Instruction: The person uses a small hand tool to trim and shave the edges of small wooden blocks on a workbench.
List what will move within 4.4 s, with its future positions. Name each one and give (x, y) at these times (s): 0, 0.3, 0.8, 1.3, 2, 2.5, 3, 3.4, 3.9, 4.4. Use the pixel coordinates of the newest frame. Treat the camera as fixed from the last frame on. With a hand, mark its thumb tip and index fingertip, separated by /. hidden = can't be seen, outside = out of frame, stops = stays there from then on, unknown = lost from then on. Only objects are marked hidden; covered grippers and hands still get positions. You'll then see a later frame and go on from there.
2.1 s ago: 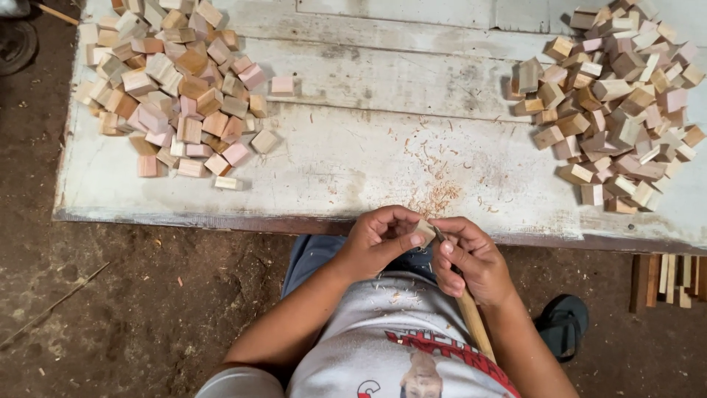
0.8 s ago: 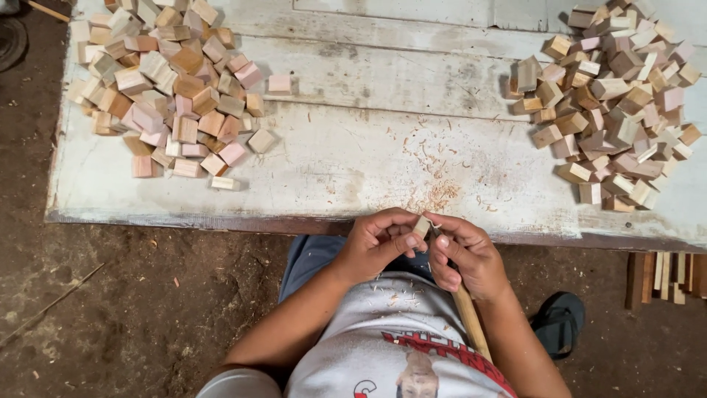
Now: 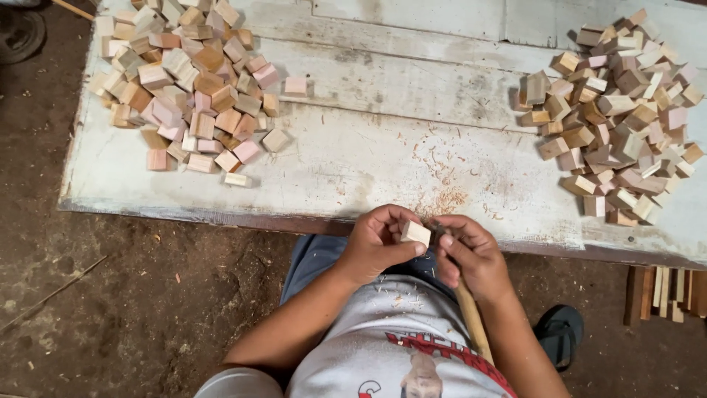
left hand: (425, 251)/(418, 222) (412, 243)/(407, 210) (414, 249)/(408, 220) (419, 257)/(415, 226) (413, 239)/(412, 218) (418, 242)/(417, 221) (416, 237)/(413, 214) (423, 233)/(420, 209) (421, 242)/(417, 215) (416, 239)/(416, 214)
right hand: (447, 241)/(438, 221) (436, 256)/(428, 221) (423, 258)/(414, 221) (429, 258)/(419, 224) (433, 249)/(421, 217) (438, 246)/(425, 225) (433, 247)/(422, 222) (446, 239)/(436, 218) (433, 243)/(423, 216) (433, 245)/(422, 214)

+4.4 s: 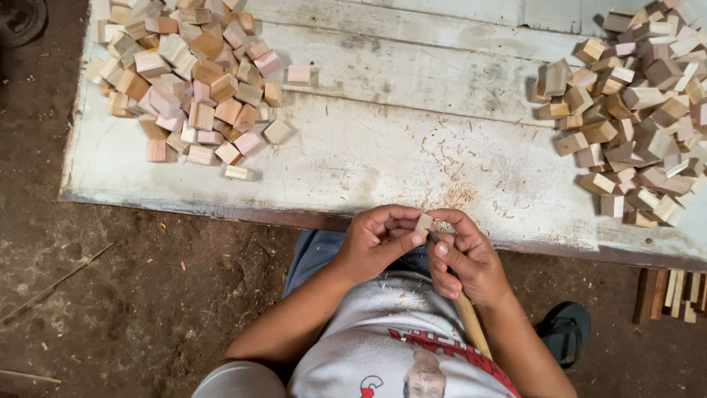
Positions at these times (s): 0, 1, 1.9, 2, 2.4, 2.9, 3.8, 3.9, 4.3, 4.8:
carving knife with long wooden handle: (466, 310) (432, 242) (496, 245) (530, 292) (556, 324) (488, 301) (465, 322) stops
small tan wooden block: (423, 224) (335, 167) (235, 97) stops
small pale wooden block: (556, 77) (556, 77) (556, 77) (556, 77) (517, 131) (456, 215) (429, 236) stops
left hand: (421, 239)/(421, 212) (336, 181)/(317, 156) (378, 94)/(354, 45) (481, 109)/(476, 73) (572, 120)/(551, 103) (448, 217)/(437, 210) (423, 245)/(414, 237) (422, 246)/(413, 238) (424, 248)/(412, 241) (426, 241)/(411, 232)
right hand: (438, 246)/(428, 213) (384, 159)/(373, 131) (468, 147)/(458, 123) (536, 202)/(525, 179) (579, 248)/(563, 223) (471, 234)/(462, 205) (434, 258)/(432, 221) (433, 261)/(431, 222) (437, 257)/(431, 225) (438, 250)/(429, 222)

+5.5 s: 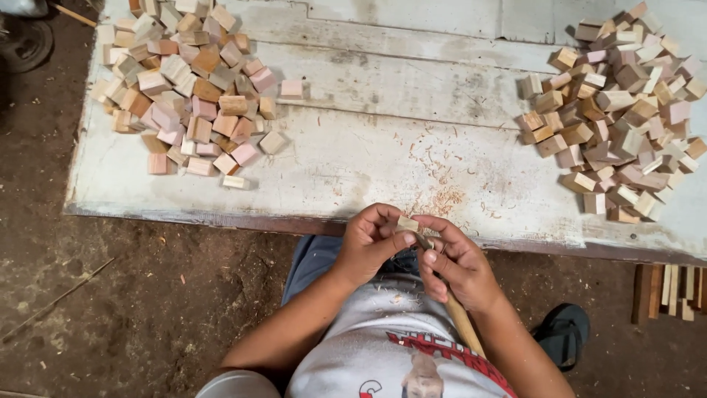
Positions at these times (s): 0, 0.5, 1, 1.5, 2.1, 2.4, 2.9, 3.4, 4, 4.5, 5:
carving knife with long wooden handle: (456, 310) (458, 312) (465, 306) (459, 314) (480, 314) (452, 314) (451, 311) (456, 310) (472, 307) (450, 309) (453, 307)
small pale wooden block: (408, 226) (411, 228) (413, 242) (406, 238) (404, 237) (398, 231) (407, 228) (408, 229) (406, 249) (391, 228) (406, 227)
left hand: (410, 236)/(399, 219) (420, 241)/(409, 223) (422, 257)/(417, 229) (406, 244)/(408, 221) (400, 243)/(404, 218) (405, 242)/(404, 215) (410, 242)/(408, 216) (408, 242)/(409, 219) (404, 254)/(412, 230) (385, 217)/(396, 217) (405, 236)/(403, 215)
right hand: (426, 256)/(415, 219) (428, 255)/(414, 222) (448, 241)/(435, 219) (431, 257)/(419, 232) (466, 242)/(461, 210) (423, 258)/(412, 220) (420, 259)/(414, 220) (427, 248)/(417, 226) (455, 230)/(444, 207) (426, 254)/(409, 219) (426, 251)/(412, 220)

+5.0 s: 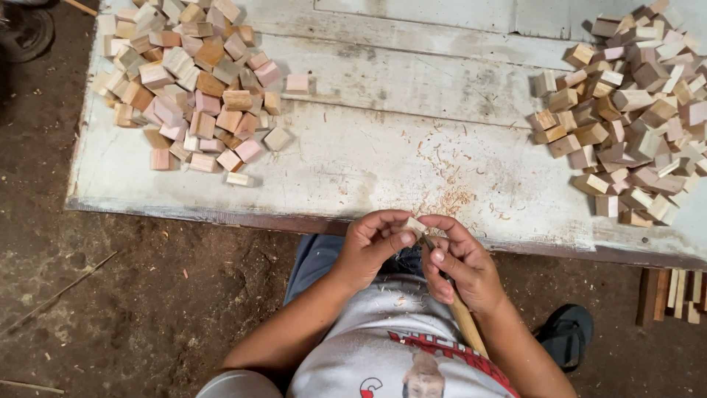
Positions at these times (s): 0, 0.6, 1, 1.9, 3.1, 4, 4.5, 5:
right hand: (434, 253)/(420, 220) (441, 243)/(430, 222) (433, 254)/(419, 217) (449, 244)/(441, 210) (451, 252)/(436, 222) (444, 243)/(431, 219) (426, 258)/(415, 216) (429, 251)/(418, 224)

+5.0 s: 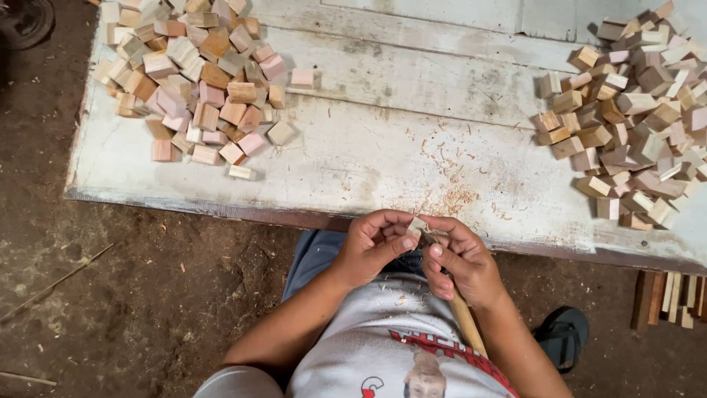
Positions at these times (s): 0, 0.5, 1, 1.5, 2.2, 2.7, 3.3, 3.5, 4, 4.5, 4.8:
carving knife with long wooden handle: (461, 310) (467, 311) (460, 307) (461, 310) (462, 310) (462, 302) (355, 168) (333, 166) (519, 287) (551, 317) (494, 310)
small pale wooden block: (416, 229) (415, 229) (409, 225) (410, 228) (398, 218) (405, 232) (225, 89) stops
small orange-brown wooden block: (553, 136) (553, 136) (553, 136) (553, 136) (553, 136) (553, 136) (553, 136) (553, 136) (553, 136) (540, 138) (455, 203)
left hand: (414, 239)/(415, 217) (411, 233)/(422, 210) (407, 238)/(403, 221) (412, 242)/(408, 223) (405, 229)/(402, 213) (404, 244)/(392, 232) (228, 84)/(176, 50) (229, 83)/(180, 52) (457, 138)/(458, 103) (533, 156)/(542, 141) (456, 216)/(452, 188)
right hand: (432, 247)/(422, 220) (445, 245)/(434, 206) (429, 250)/(415, 217) (430, 249)/(417, 221) (441, 247)/(429, 213) (437, 232)/(430, 210) (256, 76)/(246, 47) (236, 65)/(229, 37) (520, 198)/(511, 172) (562, 248)/(552, 223) (472, 242)/(471, 205)

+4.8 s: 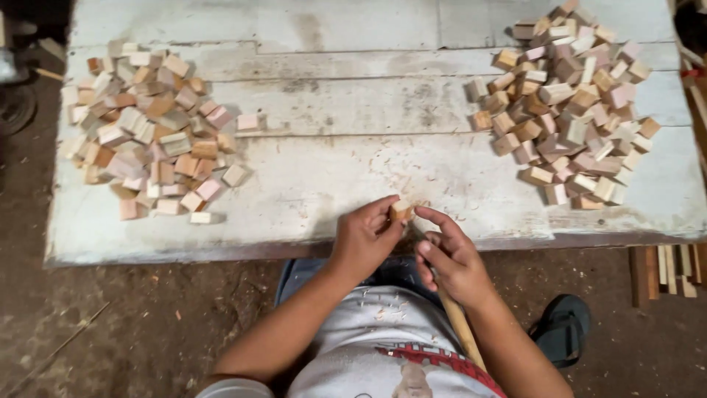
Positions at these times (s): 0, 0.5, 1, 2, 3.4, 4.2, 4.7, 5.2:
carving knife with long wooden handle: (453, 310) (424, 324) (430, 321) (418, 326) (420, 324) (411, 324) (429, 320) (421, 319)
small orange-brown wooden block: (401, 211) (373, 235) (367, 241) (371, 244) (362, 241) (367, 245) stops
left hand: (404, 224)/(398, 198) (374, 249)/(367, 221) (372, 252)/(364, 228) (377, 255)/(371, 234) (370, 258)/(363, 230) (369, 254)/(367, 236) (373, 263)/(372, 241) (369, 261)/(369, 236)
right hand: (423, 246)/(418, 211) (385, 262)/(379, 227) (395, 257)/(383, 231) (386, 274)/(371, 238) (389, 266)/(377, 235) (378, 266)/(363, 234) (403, 260)/(389, 230) (389, 258)/(376, 240)

